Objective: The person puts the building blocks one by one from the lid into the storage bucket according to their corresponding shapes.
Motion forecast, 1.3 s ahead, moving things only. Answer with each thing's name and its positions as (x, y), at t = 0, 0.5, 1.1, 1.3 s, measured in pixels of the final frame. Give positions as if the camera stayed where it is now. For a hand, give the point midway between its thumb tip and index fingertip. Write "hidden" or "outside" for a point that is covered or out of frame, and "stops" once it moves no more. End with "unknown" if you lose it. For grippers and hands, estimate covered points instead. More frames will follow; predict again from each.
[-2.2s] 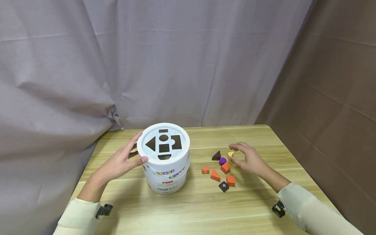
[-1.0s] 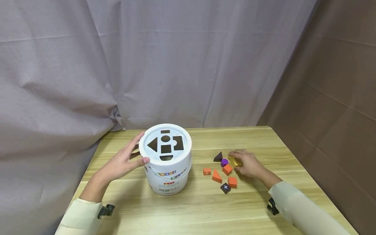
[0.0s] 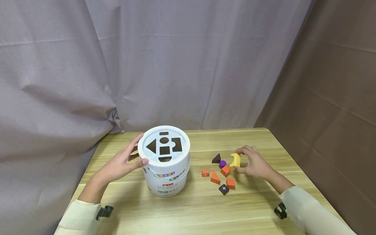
yellow arch block: (236, 160) (230, 155) (222, 151) (219, 149)
right hand: (241, 160) (237, 156) (229, 151) (227, 150)

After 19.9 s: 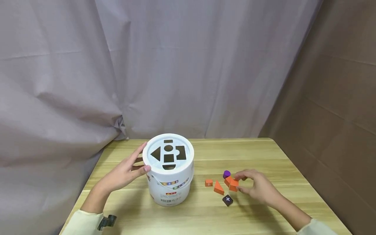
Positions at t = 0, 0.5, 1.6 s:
orange cube block: (234, 185) (231, 178) (210, 163)
right hand: (241, 182) (238, 177) (220, 162)

